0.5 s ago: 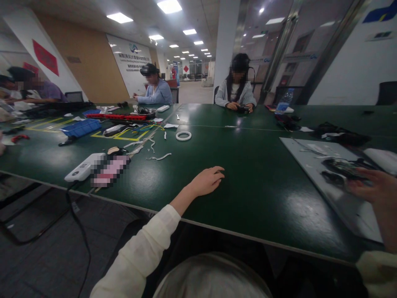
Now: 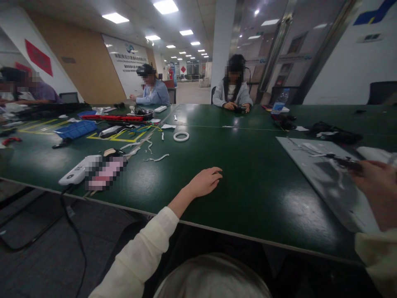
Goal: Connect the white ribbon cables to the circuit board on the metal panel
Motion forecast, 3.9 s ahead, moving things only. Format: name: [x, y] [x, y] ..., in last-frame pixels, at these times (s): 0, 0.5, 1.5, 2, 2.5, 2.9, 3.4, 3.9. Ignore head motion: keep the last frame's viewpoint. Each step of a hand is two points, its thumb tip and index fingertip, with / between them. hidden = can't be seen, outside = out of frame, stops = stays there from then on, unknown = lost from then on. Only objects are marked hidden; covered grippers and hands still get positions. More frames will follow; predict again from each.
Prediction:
white ribbon cable: hidden [327, 175] [327, 175] [337, 176] [327, 163] [224, 167] [220, 171] [220, 172]
white ribbon cable: hidden [375, 185] [375, 185] [375, 185] [375, 185] [375, 185] [375, 185] [366, 184]
left hand: [219, 182]/[223, 180] [219, 182]/[224, 180] [218, 177]/[220, 168] [217, 176]/[220, 168] [220, 176]/[222, 166] [233, 166]/[233, 156] [234, 165]/[230, 163] [234, 165]/[230, 163]

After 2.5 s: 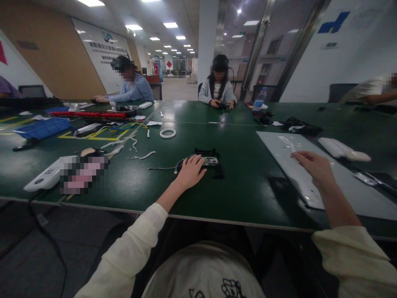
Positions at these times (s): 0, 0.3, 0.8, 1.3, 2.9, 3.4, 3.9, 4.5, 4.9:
white ribbon cable: [293, 151] [206, 159] [205, 164] stops
white ribbon cable: [324, 166] [324, 166] [324, 166] [322, 167] [209, 159] [209, 154] [207, 153] [205, 157] [204, 161]
white ribbon cable: [292, 146] [292, 146] [292, 146] [292, 146] [292, 146] [287, 138] [283, 131] [203, 153] [201, 159]
left hand: [205, 169]/[207, 160] [217, 160]/[217, 150] [218, 158]/[215, 157] [218, 159]/[215, 157] [217, 159]/[215, 156] [217, 158]/[215, 155] [218, 157]/[215, 154] [216, 161]/[215, 160] [216, 165]/[215, 159]
right hand: [288, 151]/[287, 152] [212, 157]/[213, 164] [252, 151]/[251, 152] [321, 164]/[323, 159] unknown

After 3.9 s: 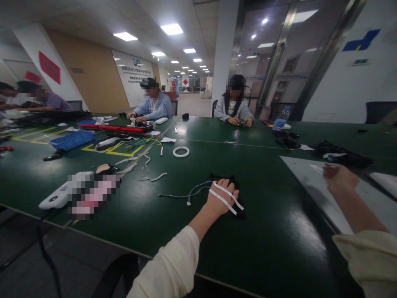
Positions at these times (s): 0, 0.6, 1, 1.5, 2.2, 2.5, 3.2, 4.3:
grey metal panel: [344, 199] [344, 199] [344, 199] [344, 199] [378, 228] [360, 224] [333, 225] [248, 234]
circuit board in black bracket: [228, 193] [228, 193] [228, 193] [228, 193] [230, 194] [229, 193] [218, 177] [243, 202]
white ribbon cable: [223, 201] [222, 198] [221, 197] [220, 197] [211, 192] [210, 191] [195, 183] [227, 205]
white ribbon cable: [229, 194] [226, 197] [225, 200] [229, 201] [223, 198] [222, 198] [214, 190] [240, 210]
white ribbon cable: [326, 167] [224, 193] [220, 196] [221, 193] [214, 189] [213, 189] [199, 179] [231, 201]
left hand: [239, 191]/[235, 185] [236, 195]/[234, 191] [235, 199]/[234, 190] [239, 196]/[235, 188] [234, 206]/[229, 183] [233, 205]/[227, 184] [221, 187]/[215, 169] [249, 210]/[239, 192]
right hand: [332, 162]/[325, 162] [229, 191]/[223, 188] [225, 197]/[220, 190] [270, 175]/[268, 168] [284, 186]/[290, 182] [273, 187]/[275, 180] [258, 205]/[250, 193] [251, 286]/[229, 270]

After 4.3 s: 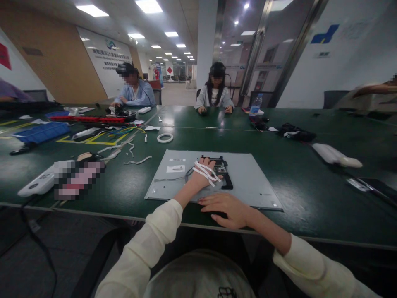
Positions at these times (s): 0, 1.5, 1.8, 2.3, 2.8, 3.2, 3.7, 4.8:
white ribbon cable: [203, 175] [196, 178] [196, 177] [194, 176] [193, 175] [197, 173] [206, 164] [206, 165]
white ribbon cable: [208, 171] [202, 173] [201, 172] [197, 168] [194, 170] [198, 168] [206, 160] [207, 161]
white ribbon cable: [205, 169] [197, 172] [195, 170] [199, 170] [221, 152] [218, 153] [219, 157] [219, 159]
left hand: [220, 176]/[214, 164] [212, 174]/[210, 165] [210, 170]/[209, 163] [205, 167]/[205, 159] [201, 164]/[202, 157] [205, 162]/[208, 154] [214, 160]/[215, 156] [214, 160]/[214, 158]
right hand: [214, 219]/[201, 213] [207, 201]/[195, 199] [216, 161]/[214, 164] [206, 173]/[206, 169] [228, 154]/[227, 153] [222, 156]/[221, 154] [225, 162]/[224, 160] [224, 160]/[224, 159]

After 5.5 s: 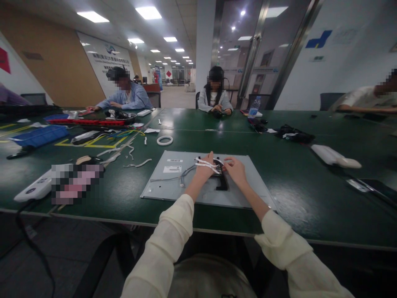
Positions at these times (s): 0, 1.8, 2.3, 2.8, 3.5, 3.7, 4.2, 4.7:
white ribbon cable: [207, 166] hidden [205, 166] [206, 166] [205, 167] [205, 167] [201, 165] [203, 176]
white ribbon cable: [207, 163] hidden [205, 162] [207, 163] [207, 163] [209, 165] [216, 159] [222, 172]
right hand: [224, 163]/[223, 161] [225, 167]/[222, 164] [224, 168]/[224, 164] [223, 168]/[226, 164] [224, 159]/[222, 165] [217, 162]/[218, 174] [226, 163]/[228, 169] [228, 170]/[232, 177]

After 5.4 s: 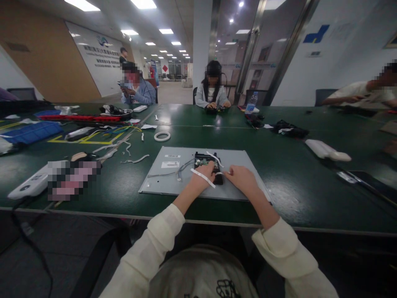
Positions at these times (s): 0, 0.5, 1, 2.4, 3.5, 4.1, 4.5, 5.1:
white ribbon cable: [203, 177] [202, 176] [203, 177] [203, 178] [196, 171] [193, 145] [182, 154] [181, 156]
left hand: [213, 174]/[212, 169] [210, 174]/[211, 168] [211, 174]/[211, 169] [213, 174]/[212, 173] [211, 172]/[211, 173] [205, 170]/[205, 168] [177, 150]/[181, 151] [184, 158]/[181, 150]
right hand: [226, 172]/[232, 176] [230, 172]/[235, 172] [227, 171]/[232, 172] [228, 172]/[230, 170] [211, 183]/[202, 179] [200, 147]/[196, 145] [189, 162]/[188, 162] [188, 168]/[183, 165]

